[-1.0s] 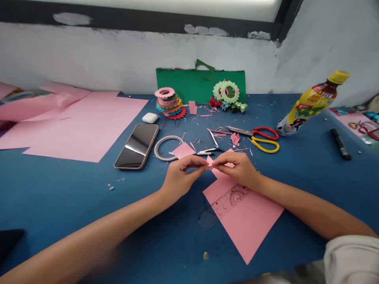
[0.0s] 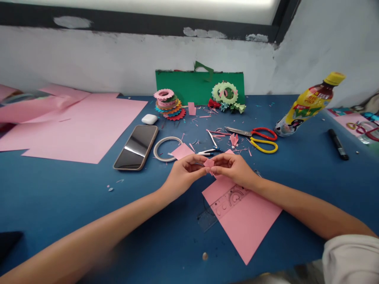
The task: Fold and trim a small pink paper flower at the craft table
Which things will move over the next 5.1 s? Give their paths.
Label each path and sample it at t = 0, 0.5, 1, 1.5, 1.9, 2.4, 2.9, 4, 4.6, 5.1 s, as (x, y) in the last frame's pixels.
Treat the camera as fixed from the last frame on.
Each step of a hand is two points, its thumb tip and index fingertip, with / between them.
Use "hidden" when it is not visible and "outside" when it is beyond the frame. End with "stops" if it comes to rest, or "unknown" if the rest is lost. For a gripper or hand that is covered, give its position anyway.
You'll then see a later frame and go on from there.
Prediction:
left hand: (211, 169)/(208, 162) (211, 167)/(211, 166) (208, 163)/(209, 166) (210, 169)/(209, 167) (210, 168)/(210, 169) (211, 169)/(209, 167) (212, 167)/(209, 166) (210, 169)/(206, 162) (212, 169)/(210, 171) (212, 170)/(212, 173)
right hand: (211, 171)/(209, 164) (211, 172)/(209, 167) (211, 172)/(211, 165) (212, 167)/(212, 168) (211, 168)/(212, 167) (210, 173)/(210, 166) (214, 169)/(211, 166) (213, 176)/(211, 158) (210, 175)/(210, 168) (212, 167)/(213, 172)

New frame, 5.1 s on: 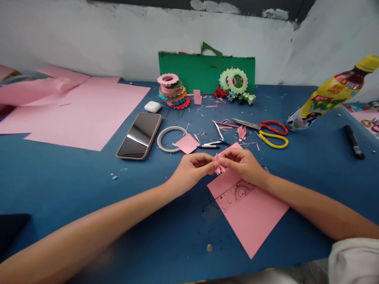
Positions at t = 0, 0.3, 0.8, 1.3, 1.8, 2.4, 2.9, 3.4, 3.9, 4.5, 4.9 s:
small folded pink paper flower: (219, 164) (218, 164) (219, 165) (218, 167) (218, 172) (219, 159) (217, 155) (217, 155) (219, 154) (216, 155) (217, 156)
left hand: (219, 163)/(219, 166) (219, 163)/(220, 169) (218, 163)/(219, 171) (218, 163)/(218, 165) (218, 162)/(217, 164) (221, 167)/(219, 156) (219, 165)/(216, 150) (222, 167)/(216, 151) (222, 168)/(217, 149) (223, 167)/(224, 169) (223, 168)/(225, 170)
right hand: (220, 160)/(221, 166) (220, 160)/(220, 166) (220, 161)/(217, 164) (220, 164)/(217, 165) (219, 170)/(218, 174) (223, 154)/(221, 155) (220, 162)/(221, 151) (220, 162)/(223, 153) (221, 161)/(225, 152) (220, 161)/(218, 164) (220, 161)/(220, 166)

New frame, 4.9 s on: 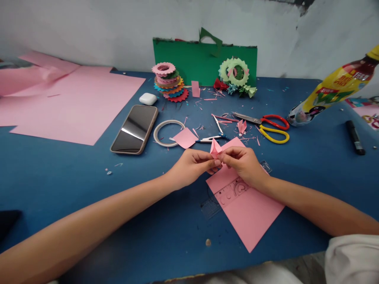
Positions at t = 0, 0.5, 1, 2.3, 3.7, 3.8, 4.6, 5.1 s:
small folded pink paper flower: (216, 151) (214, 147) (212, 144) (217, 162) stops
left hand: (222, 163)/(224, 165) (217, 154)/(219, 159) (218, 156)/(218, 159) (219, 161)/(217, 155) (211, 161)/(214, 160) (211, 160)/(214, 159) (210, 161)/(209, 156) (204, 166)/(211, 161)
right hand: (219, 156)/(219, 161) (219, 155)/(220, 156) (217, 159)/(220, 155) (217, 166)/(217, 155) (221, 165)/(217, 167) (222, 166)/(218, 168) (222, 170)/(212, 158) (220, 178)/(226, 170)

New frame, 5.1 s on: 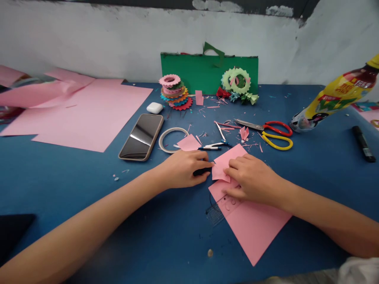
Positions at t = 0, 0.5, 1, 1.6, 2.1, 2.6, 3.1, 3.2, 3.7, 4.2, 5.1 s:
left hand: (207, 173)/(214, 168) (216, 177)/(217, 172) (211, 187)/(219, 184) (212, 189)/(222, 183) (211, 191)/(220, 185) (212, 194)/(222, 185) (212, 196)/(221, 186) (212, 196)/(222, 187) (214, 202)/(219, 186) (219, 204)/(218, 186) (212, 201)/(216, 191)
right hand: (223, 186)/(228, 177) (230, 171)/(225, 177) (223, 169)/(224, 172) (223, 164)/(227, 167) (222, 163)/(227, 168) (221, 164)/(226, 169) (221, 164)/(226, 168) (221, 164)/(226, 168) (221, 164)/(226, 168) (221, 164)/(226, 168) (232, 166)/(228, 163)

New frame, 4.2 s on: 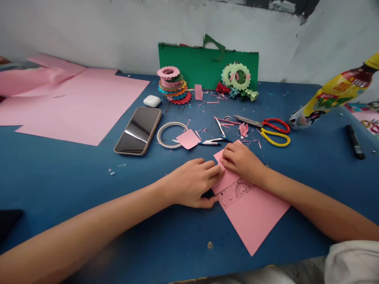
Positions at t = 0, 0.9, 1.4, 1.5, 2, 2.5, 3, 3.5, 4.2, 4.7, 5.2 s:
left hand: (219, 198)/(218, 181) (212, 194)/(216, 185) unknown
right hand: (221, 159)/(226, 163) (232, 161)/(228, 158) (229, 160)/(227, 159) (226, 164)/(227, 161) (228, 173)/(225, 173) (229, 174)/(228, 174) (236, 161)/(227, 168) (228, 165)/(226, 167) (226, 166)/(220, 165) (225, 161)/(223, 162) (226, 165)/(225, 167)

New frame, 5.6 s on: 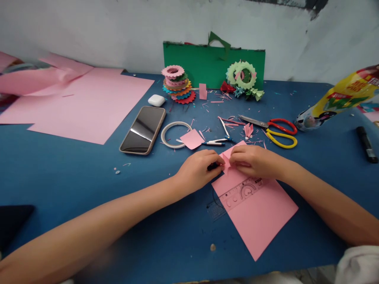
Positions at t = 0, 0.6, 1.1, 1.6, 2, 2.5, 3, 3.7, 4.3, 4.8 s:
small folded pink paper flower: (226, 163) (228, 165) (226, 166) (224, 162) (224, 157) (226, 156) (224, 159) (225, 157) (224, 158) (228, 168)
left hand: (222, 168)/(223, 168) (222, 168)/(224, 167) (221, 168)/(224, 167) (221, 166)/(222, 165) (221, 159)/(222, 157) (221, 159)/(224, 158) (222, 159)/(224, 154) (226, 161)/(225, 160) (225, 157)/(224, 159) (231, 167)/(225, 178)
right hand: (235, 165)/(234, 169) (236, 167)/(231, 171) (233, 163)/(225, 165) (229, 164)/(226, 163) (229, 161)/(229, 157) (234, 161)/(234, 163) (230, 160)/(232, 153) (227, 160)/(225, 153) (227, 159)/(224, 155) (231, 168)/(231, 170)

